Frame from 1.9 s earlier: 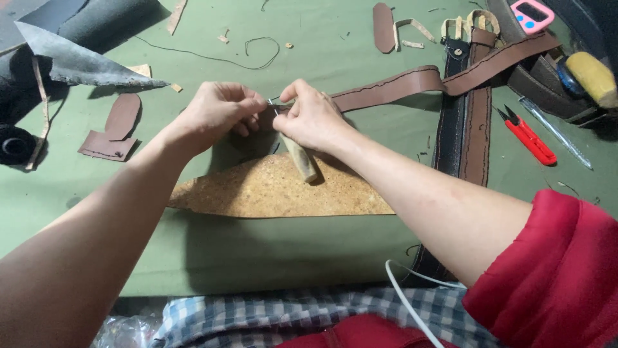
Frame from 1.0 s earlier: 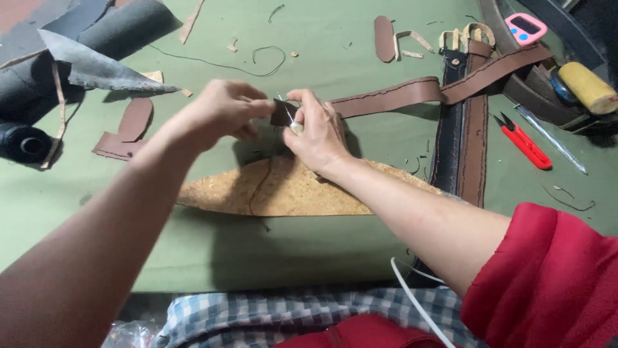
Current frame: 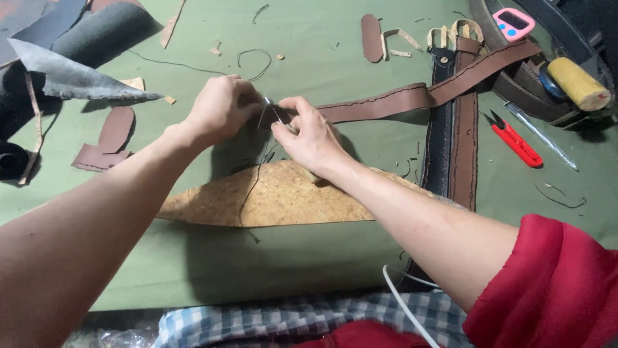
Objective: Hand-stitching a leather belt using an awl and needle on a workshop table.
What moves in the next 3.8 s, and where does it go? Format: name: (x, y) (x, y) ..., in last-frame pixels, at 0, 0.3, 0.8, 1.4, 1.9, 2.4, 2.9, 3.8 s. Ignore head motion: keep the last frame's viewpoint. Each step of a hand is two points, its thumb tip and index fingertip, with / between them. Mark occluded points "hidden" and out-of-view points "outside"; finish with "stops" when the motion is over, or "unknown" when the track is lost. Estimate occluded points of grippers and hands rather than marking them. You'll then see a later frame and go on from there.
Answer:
wooden-handled stitching awl: (298, 145) (290, 142) (285, 128) stops
black stitching thread: (263, 150) (265, 149) (262, 151) (262, 150) (262, 155) (262, 157) (264, 156) (261, 162)
left hand: (259, 107)/(261, 102) (206, 94)/(207, 94) (258, 106)/(267, 86) (247, 89)/(241, 99) (266, 103)/(258, 106) (261, 108)/(258, 103) (254, 105)/(256, 103) (252, 104)/(255, 102)
right hand: (275, 127)/(281, 108) (282, 119)/(274, 105) (269, 118)/(273, 93) (271, 117)/(274, 94) (273, 110)/(278, 99) (263, 123)/(274, 114) (269, 118)/(269, 122) (270, 117)/(267, 126)

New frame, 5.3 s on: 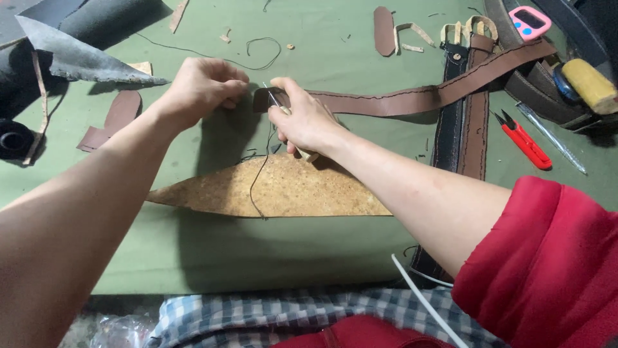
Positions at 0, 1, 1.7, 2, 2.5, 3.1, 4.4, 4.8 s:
left hand: (248, 86)/(246, 84) (263, 65)/(254, 71) (262, 88)/(255, 85) (245, 87)/(242, 85) (274, 99)/(271, 92) (255, 93)/(256, 89) (248, 94)/(253, 96) (257, 101)/(256, 97)
right hand: (276, 110)/(271, 82) (278, 112)/(275, 88) (278, 112)/(275, 89) (278, 114)/(276, 87) (277, 114)/(282, 96) (280, 113)/(270, 100) (280, 106)/(281, 108) (276, 107)/(274, 109)

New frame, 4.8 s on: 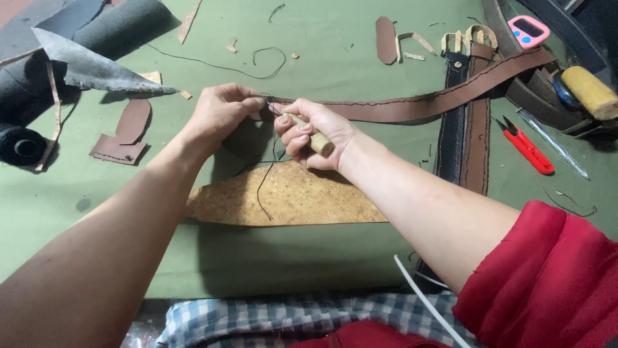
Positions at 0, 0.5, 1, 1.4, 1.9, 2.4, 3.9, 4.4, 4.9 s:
wooden-handled stitching awl: (304, 130) (347, 139) (514, 156) (506, 151) stops
black stitching thread: (274, 150) (264, 139) (265, 137) (263, 140) (271, 145) stops
right hand: (283, 110)/(280, 112) (320, 125)/(317, 127) (488, 128)/(488, 126) (501, 136)/(512, 112) (280, 100)/(281, 104) (269, 107)/(275, 113) (265, 112)/(274, 116) (268, 102)/(277, 106) (268, 109)/(275, 110)

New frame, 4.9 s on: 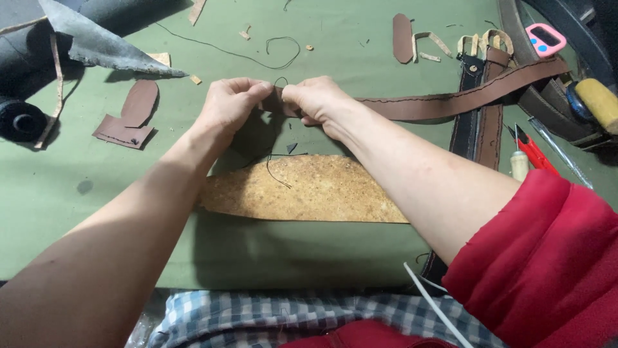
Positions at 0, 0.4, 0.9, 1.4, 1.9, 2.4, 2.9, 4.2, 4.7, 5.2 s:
black stitching thread: (276, 138) (279, 138) (273, 138) (274, 139) (273, 136) (252, 65) (253, 62) (257, 60) stops
left hand: (273, 87)/(271, 92) (274, 102)/(272, 100) (270, 113)/(260, 82) (274, 125)/(254, 93) (276, 119)/(264, 113) (223, 21)/(237, 17) (280, 102)/(278, 99) (266, 96)/(266, 95) (271, 103)/(268, 105) (280, 101)/(272, 103)
right hand: (280, 103)/(286, 105) (282, 104)/(288, 104) (282, 108)/(287, 105) (281, 108)/(289, 106) (284, 102)/(289, 102) (287, 101)/(286, 100) (284, 101)/(292, 103) (297, 108)/(295, 100) (296, 105)/(293, 99) (302, 97)/(298, 92)

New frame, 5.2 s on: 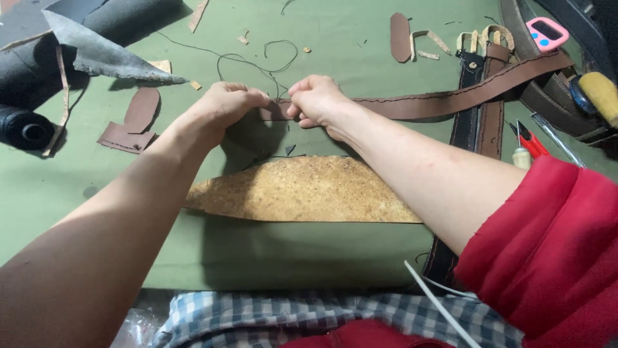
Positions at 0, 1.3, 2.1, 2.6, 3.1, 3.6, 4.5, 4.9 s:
black stitching thread: (251, 64) (251, 69) (252, 69) (253, 70) (254, 70) (253, 84) (254, 84) (224, 89)
left hand: (274, 104)/(267, 107) (264, 95)/(260, 112) (266, 96)/(261, 107) (255, 97)/(255, 100) (269, 96)/(266, 103) (242, 92)/(241, 95) (244, 88)/(243, 80) (127, 58)/(117, 49)
right hand: (296, 100)/(292, 95) (268, 95)/(270, 96) (282, 95)/(273, 96) (267, 100)/(267, 102) (275, 91)/(272, 97) (283, 95)/(279, 93) (294, 101)/(284, 93) (300, 98)/(284, 92)

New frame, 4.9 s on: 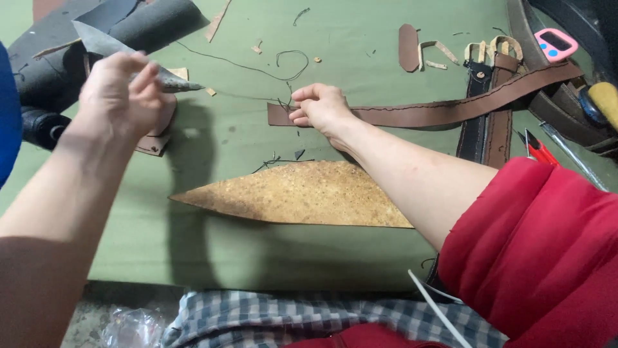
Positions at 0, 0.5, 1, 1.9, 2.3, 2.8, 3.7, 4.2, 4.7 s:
black stitching thread: (237, 96) (206, 112) (230, 119) (255, 93) (203, 113) (259, 101) stops
left hand: (149, 66)/(140, 58) (272, 117)/(270, 106) (283, 77)/(276, 107) (249, 93)/(247, 98) (282, 121)/(270, 111) (249, 110)/(250, 108) (251, 109)/(252, 99) (251, 109)/(252, 108) (252, 105)/(255, 104)
right hand: (309, 105)/(294, 99) (300, 109)/(292, 99) (306, 109)/(298, 107) (307, 111)/(298, 109) (302, 111)/(294, 105) (303, 114)/(294, 106) (323, 104)/(317, 99) (322, 115)/(318, 106) (320, 115)/(316, 108)

